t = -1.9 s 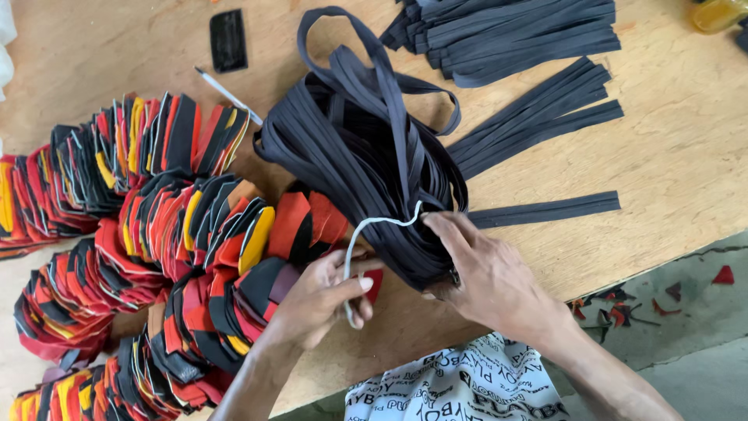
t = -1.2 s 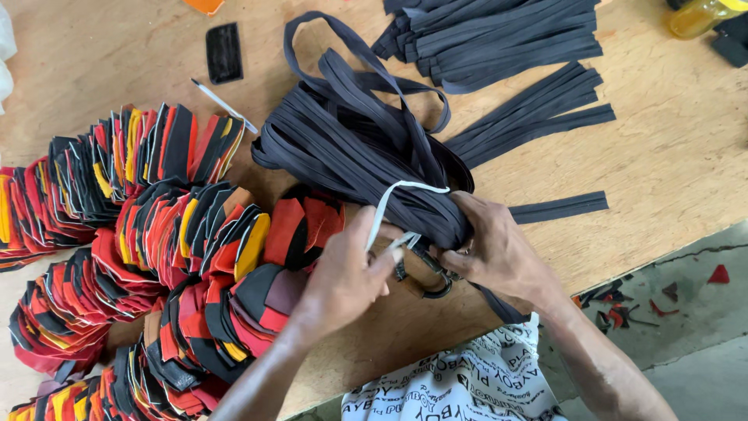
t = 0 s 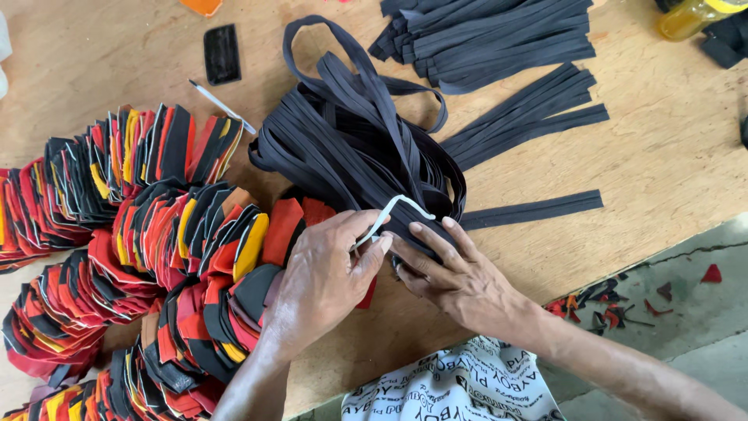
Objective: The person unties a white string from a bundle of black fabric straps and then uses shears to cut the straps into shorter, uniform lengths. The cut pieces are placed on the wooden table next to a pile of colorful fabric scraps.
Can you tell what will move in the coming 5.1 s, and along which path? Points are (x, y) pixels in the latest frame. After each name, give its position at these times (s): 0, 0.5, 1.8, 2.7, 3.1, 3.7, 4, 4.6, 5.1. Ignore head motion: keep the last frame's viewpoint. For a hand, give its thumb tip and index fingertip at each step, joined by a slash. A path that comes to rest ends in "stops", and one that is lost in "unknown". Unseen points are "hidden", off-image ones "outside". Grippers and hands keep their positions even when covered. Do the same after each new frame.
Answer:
white string: (390, 206) (375, 233) (410, 196) (445, 212) (458, 220) (439, 232) (449, 252) (434, 189) (422, 205)
left hand: (389, 238)/(382, 215) (349, 255)/(355, 241) (412, 235)/(418, 216) (427, 243)/(421, 248) (410, 242)/(418, 232) (396, 216)/(410, 228) (413, 220)/(432, 228) (428, 235)/(434, 227) (424, 229)/(423, 216)
right hand: (424, 290)/(402, 270) (427, 309)/(401, 304) (487, 184)/(533, 126) (431, 256)/(434, 240) (451, 247)/(457, 236) (469, 255)/(467, 236) (458, 341)/(464, 335) (469, 197)/(474, 187) (446, 241)/(440, 221)

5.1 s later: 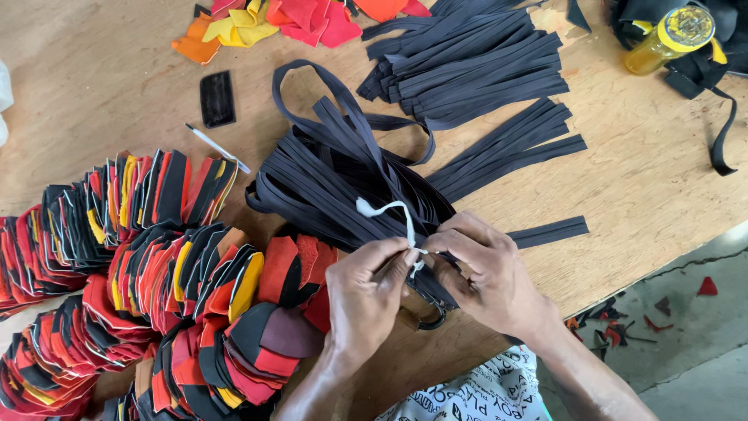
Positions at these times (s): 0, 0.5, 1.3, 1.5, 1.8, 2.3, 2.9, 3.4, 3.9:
white string: (410, 232) (401, 231) (428, 254) (433, 248) (417, 247) (414, 215) (361, 179) (25, 15) (304, 155)
bundle of long black strap: (348, 191) (351, 190) (352, 192) (344, 186) (342, 180) (345, 174) (342, 167) (200, 80) (228, 113)
left hand: (414, 254)/(412, 241) (411, 249)/(412, 238) (400, 265)/(395, 235) (420, 273)/(436, 228) (382, 247)/(413, 213) (375, 225)/(408, 174) (337, 204)/(354, 148) (154, 112)/(114, 81) (310, 199)/(319, 169)
right hand: (436, 265)/(428, 246) (431, 262)/(425, 245) (468, 243)/(470, 241) (462, 242)/(465, 238) (465, 323)/(453, 304) (452, 266)/(452, 247) (487, 321)/(483, 310) (566, 354)/(544, 364) (485, 311)/(472, 308)

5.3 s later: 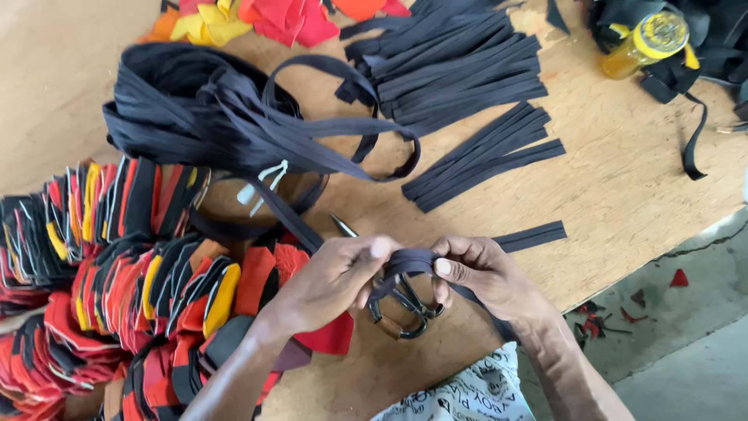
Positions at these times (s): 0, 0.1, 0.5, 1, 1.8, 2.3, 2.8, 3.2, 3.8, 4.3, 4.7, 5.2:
bundle of long black strap: (216, 117) (215, 119) (218, 122) (208, 122) (209, 125) (212, 122) (214, 121) (210, 127) (204, 128) (221, 126) (209, 126) (229, 131)
left hand: (392, 249)/(406, 267) (399, 268)/(396, 271) (158, 158)/(163, 162) (401, 294)/(399, 294) (382, 311)/(386, 297) (171, 229)/(138, 155) (226, 215)/(238, 200) (357, 272)/(375, 236) (174, 222)/(158, 191) (176, 201)/(187, 204) (263, 217)/(262, 180) (120, 182)/(127, 177)
right hand: (439, 260)/(429, 271) (439, 262)/(430, 275) (580, 342)/(563, 359) (425, 322)/(419, 338) (443, 339)/(437, 357) (506, 326)/(484, 326) (581, 363)/(565, 377) (449, 324)/(434, 332) (520, 335)/(505, 345) (594, 342)/(571, 358) (470, 311)/(459, 313) (596, 338)/(583, 358)

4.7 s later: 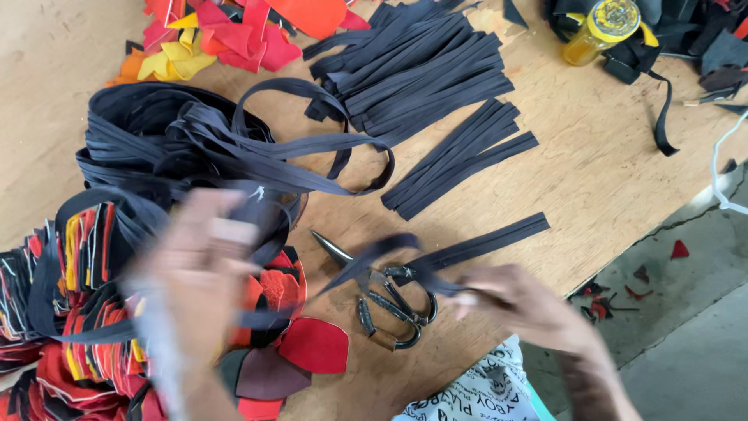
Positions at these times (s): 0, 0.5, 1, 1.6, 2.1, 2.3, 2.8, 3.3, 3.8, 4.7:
bundle of long black strap: (181, 152) (190, 157) (176, 163) (178, 160) (175, 168) (166, 167) (172, 177) (165, 184) (167, 170) (180, 172)
left hand: (241, 236)/(234, 200) (97, 218)/(103, 213) (406, 290)/(404, 275) (224, 241)/(222, 214) (334, 259)/(338, 256) (111, 240)/(123, 239) (396, 300)/(399, 247) (430, 309)/(433, 298) (138, 246)/(106, 226) (137, 267)/(78, 244)
right hand: (462, 304)/(453, 307) (584, 319)/(573, 340) (412, 310)/(407, 317) (498, 305)/(484, 306) (568, 349)/(555, 367) (689, 387)/(683, 389) (433, 315)/(426, 324) (480, 349)/(477, 359) (648, 373)/(622, 391) (536, 312)/(515, 314)

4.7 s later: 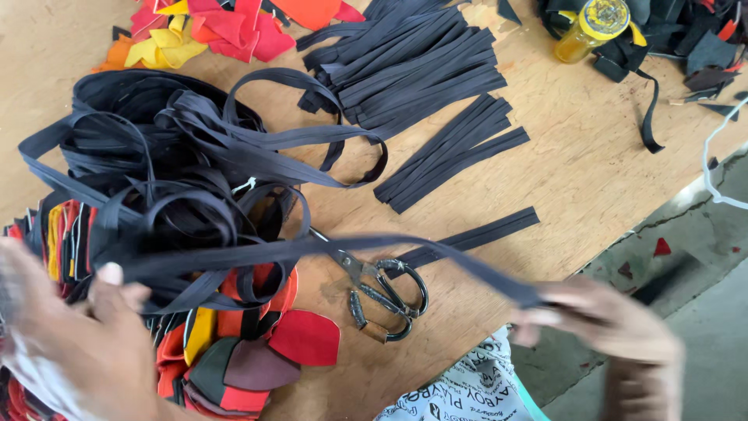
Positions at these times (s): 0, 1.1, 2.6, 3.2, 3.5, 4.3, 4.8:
bundle of long black strap: (166, 170) (159, 171) (182, 180) (184, 177) (185, 185) (190, 184) (191, 183)
black-handled metal shears: (365, 276) (365, 276) (546, 288) (515, 303) (540, 297) (505, 296) (504, 292)
left hand: (122, 270)/(57, 247) (286, 257)/(285, 224) (424, 256)/(435, 244) (395, 254)/(402, 236) (426, 237)/(423, 220) (436, 232)/(425, 216) (437, 231)/(427, 221)
right hand: (530, 312)/(510, 315) (452, 305)/(447, 297) (549, 336)/(559, 323) (525, 337)/(532, 326) (532, 334)/(544, 329) (510, 341)/(500, 342) (511, 334)/(505, 335)

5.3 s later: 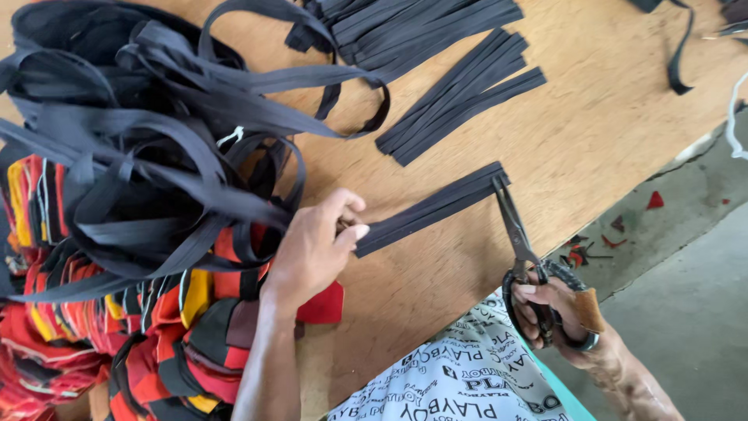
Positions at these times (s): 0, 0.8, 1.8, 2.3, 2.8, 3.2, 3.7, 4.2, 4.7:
bundle of long black strap: (138, 146) (143, 144) (135, 167) (137, 167) (131, 167) (120, 167) stops
black-handled metal shears: (525, 257) (525, 258) (524, 256) (527, 256) (496, 287) (413, 288) (399, 277) (395, 275) (395, 270)
left hand: (367, 228)/(361, 208) (339, 240)/(332, 231) (336, 243)/(333, 233) (340, 250)/(328, 237) (337, 236)/(321, 226) (343, 222)/(326, 215) (347, 220)/(329, 213) (345, 219)/(329, 209) (336, 215)/(327, 202)
right hand: (523, 284)/(534, 307) (522, 285)/(534, 311) (524, 288)/(529, 304) (527, 286)/(531, 300) (486, 326)/(494, 324) (423, 336)/(422, 302) (398, 307)/(416, 305) (392, 307)/(408, 308) (400, 308)/(413, 313)

